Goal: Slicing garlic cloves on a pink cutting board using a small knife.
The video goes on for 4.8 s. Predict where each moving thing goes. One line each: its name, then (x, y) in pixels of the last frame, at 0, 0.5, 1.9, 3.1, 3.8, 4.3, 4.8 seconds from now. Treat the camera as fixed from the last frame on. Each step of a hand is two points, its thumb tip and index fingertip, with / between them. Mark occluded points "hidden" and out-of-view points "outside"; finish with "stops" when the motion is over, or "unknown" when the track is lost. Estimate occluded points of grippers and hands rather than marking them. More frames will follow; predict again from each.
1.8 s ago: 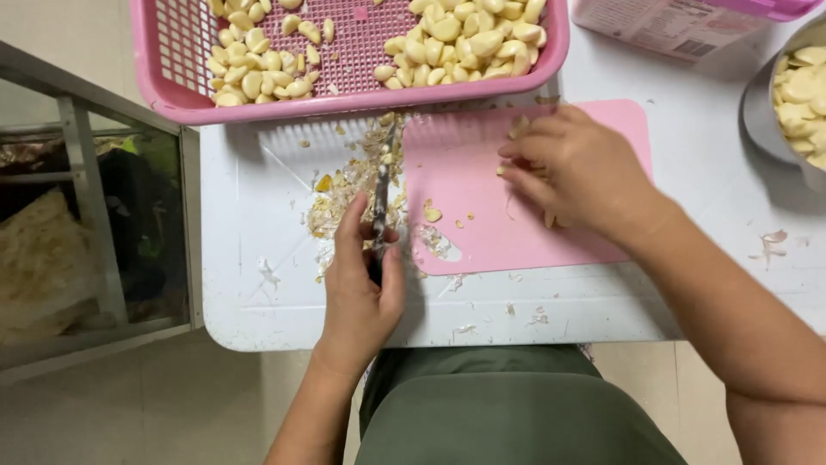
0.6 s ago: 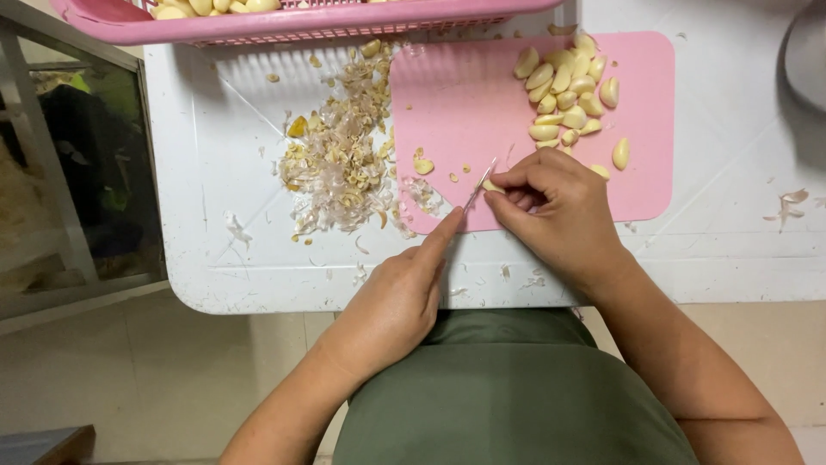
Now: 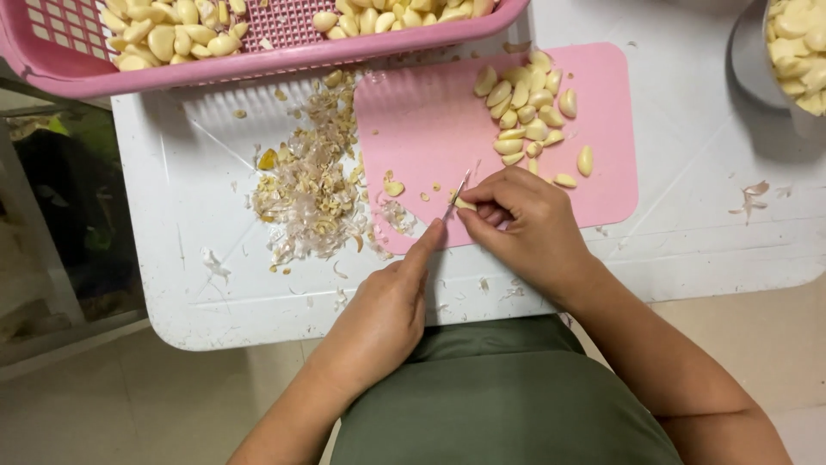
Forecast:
small knife with dark green handle: (448, 214) (466, 216) (447, 213) (468, 213) (434, 210) (430, 207) (436, 206)
handful of peeled garlic cloves: (466, 204) hidden (589, 157) (487, 194) hidden hidden (471, 193)
left hand: (415, 290)/(437, 223) (433, 289)/(458, 222) (419, 285)/(435, 223) (433, 291)/(459, 223) (415, 274)/(420, 197) (404, 280)/(412, 206) (408, 283)/(419, 211)
right hand: (462, 209)/(460, 200) (510, 154)/(511, 140) (553, 156)/(549, 145) (490, 197)/(496, 198) (521, 140)/(516, 129) (518, 144)/(517, 138) (479, 205)/(478, 197)

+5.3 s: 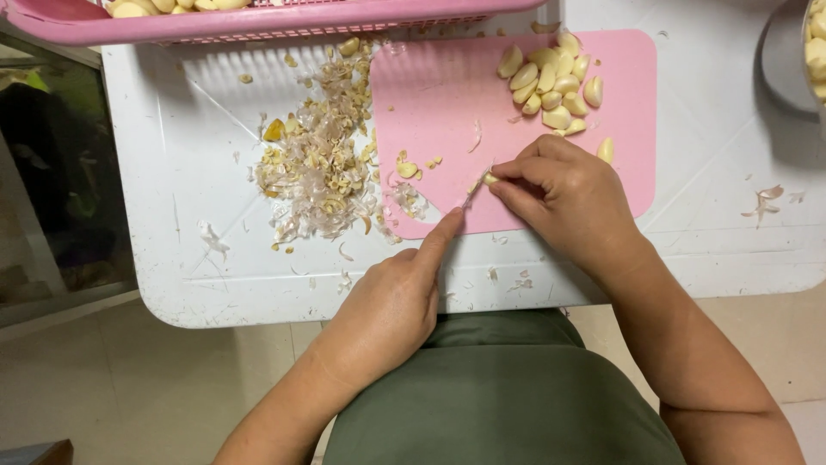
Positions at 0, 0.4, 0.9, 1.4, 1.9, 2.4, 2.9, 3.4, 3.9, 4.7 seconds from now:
small knife with dark green handle: (466, 205) (476, 190) (438, 192) (439, 198) (460, 201) (467, 189) (447, 188) (443, 190) (440, 196) (510, 185)
handful of peeled garlic cloves: (492, 178) (495, 179) (611, 114) (570, 149) (520, 189) (529, 181) (579, 102) (579, 88) (577, 125) (525, 184)
left hand: (428, 283)/(458, 212) (434, 267)/(467, 197) (416, 257)/(425, 184) (412, 268)/(426, 191) (422, 280)/(453, 210) (425, 268)/(458, 201) (418, 264)/(439, 202) (412, 264)/(435, 201) (420, 264)/(429, 191) (481, 243)/(491, 172)
right hand: (493, 186)/(494, 173) (495, 186)/(496, 172) (560, 95)/(550, 100) (524, 141)/(533, 136) (487, 183)/(495, 171) (491, 186)/(490, 171) (536, 101)/(529, 81) (526, 90)/(530, 87) (576, 90)/(548, 104) (517, 162)/(498, 175)

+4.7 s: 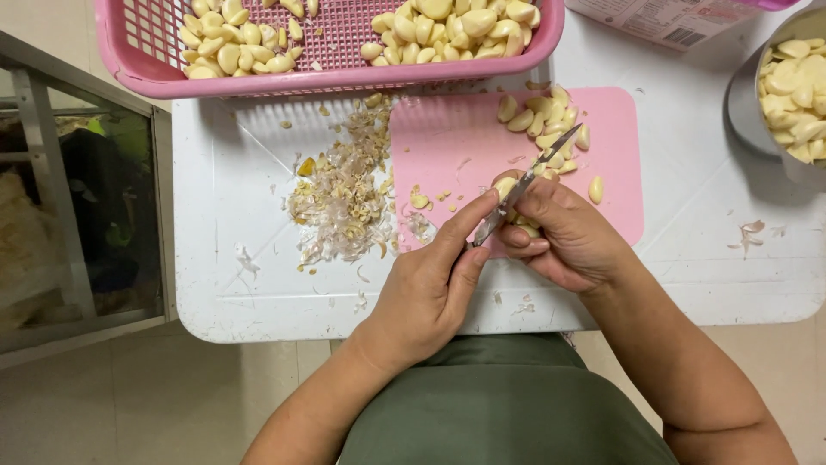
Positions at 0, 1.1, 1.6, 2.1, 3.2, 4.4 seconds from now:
small knife with dark green handle: (506, 207) (507, 200) (510, 207) (516, 204) (480, 199) (521, 220)
handful of peeled garlic cloves: (520, 209) (534, 206) (521, 213) (530, 205) (515, 218) (524, 233)
left hand: (482, 256)/(490, 197) (479, 252)/(488, 200) (480, 257)/(486, 197) (480, 252)/(493, 203) (460, 244)/(476, 193) (469, 268)/(491, 222)
right hand: (512, 191)/(497, 202) (505, 206)/(509, 202) (516, 201)/(501, 190) (512, 202)/(507, 194) (518, 203)/(504, 207) (510, 210)/(504, 225)

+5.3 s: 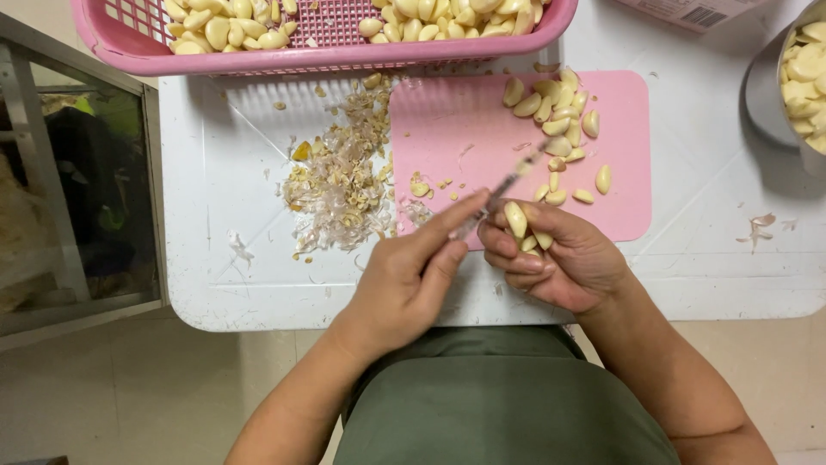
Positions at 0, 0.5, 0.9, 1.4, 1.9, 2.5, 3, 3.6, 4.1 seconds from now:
small knife with dark green handle: (492, 203) (525, 240) (501, 216) (517, 215) (525, 225) (485, 198) (523, 227) (495, 208) (516, 231)
handful of peeled garlic cloves: (527, 230) (531, 234) (523, 234) (531, 233) (539, 217) (537, 219) (539, 219) (537, 222) (544, 222)
left hand: (462, 250)/(478, 201) (478, 282)/(498, 224) (465, 266)/(483, 210) (476, 266)/(499, 213) (482, 270)/(504, 219) (458, 243)/(480, 195) (477, 272)/(502, 221) (462, 247)/(489, 204) (479, 267)/(509, 219)
right hand: (517, 210)/(505, 228) (529, 203)/(504, 226) (520, 214)/(497, 210) (528, 216)/(509, 212) (526, 218)/(518, 218) (520, 220)/(512, 221) (522, 223)/(515, 219) (521, 224)/(511, 224) (522, 228)/(508, 222)

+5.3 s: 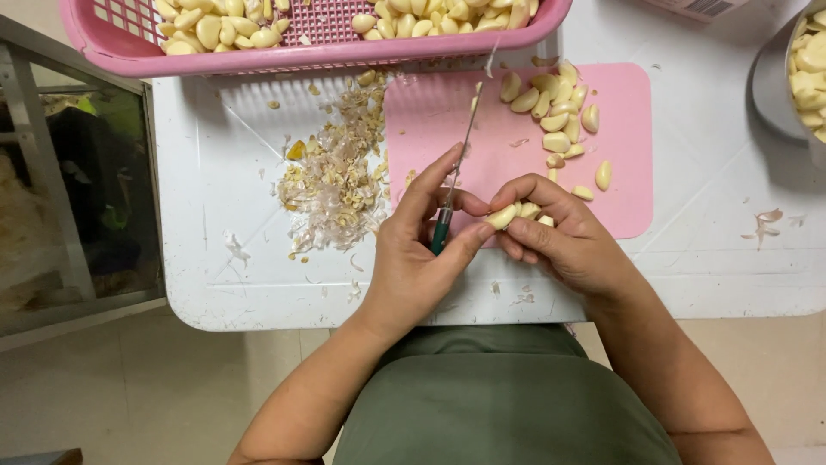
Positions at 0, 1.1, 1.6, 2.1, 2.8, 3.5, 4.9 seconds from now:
small knife with dark green handle: (456, 174) (443, 170) (412, 164) (404, 165) (410, 164) (442, 194) (454, 224)
single peeled garlic clove: (511, 87) (511, 87) (511, 87) (511, 87) (511, 87) (502, 102) (480, 201)
left hand: (490, 227)/(463, 150) (440, 215)/(425, 149) (419, 211)/(398, 154) (413, 209)/(390, 153) (417, 211)/(397, 153) (441, 236)/(431, 174) (424, 284)/(447, 235)
right hand: (507, 222)/(496, 214) (518, 200)/(495, 190) outside outside (473, 32)/(486, 49) (503, 130)/(491, 117) (478, 208)/(480, 199)

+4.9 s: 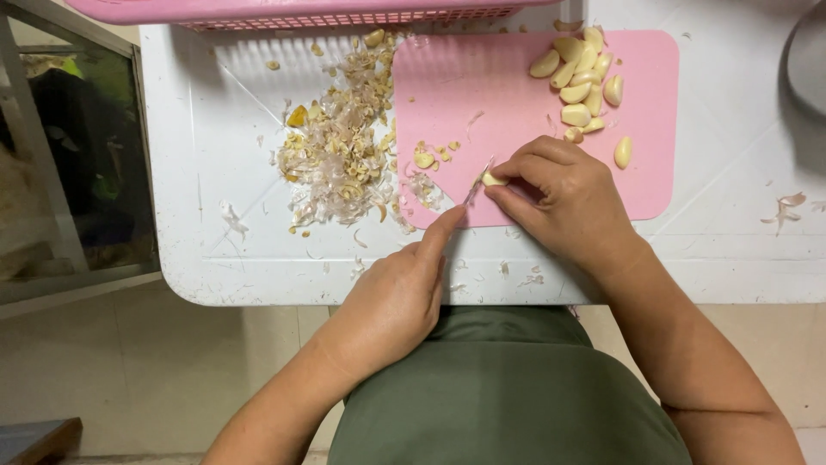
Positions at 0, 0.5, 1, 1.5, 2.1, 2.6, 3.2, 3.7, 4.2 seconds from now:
small knife with dark green handle: (467, 201) (470, 193) (442, 210) (487, 197) (505, 204) (492, 197) (420, 156) (448, 168) (486, 194)
single peeled garlic clove: (494, 178) (495, 178) (506, 188) (506, 192) (498, 182) (493, 180) (511, 184) (637, 185) hidden
left hand: (435, 264)/(459, 213) (436, 256)/(463, 203) (423, 255)/(438, 196) (461, 238)/(474, 193) (471, 234)/(476, 210) (452, 226)/(453, 205) (400, 194)/(405, 171) (431, 221)/(433, 163) (459, 245)/(466, 188)
right hand: (491, 185)/(495, 176) (495, 186)/(495, 175) (513, 194)/(501, 178) (509, 202)/(506, 174) (500, 204)/(506, 169) (501, 205)/(505, 169) (521, 203)/(516, 169) (641, 170)/(622, 174) (576, 163)/(577, 151)

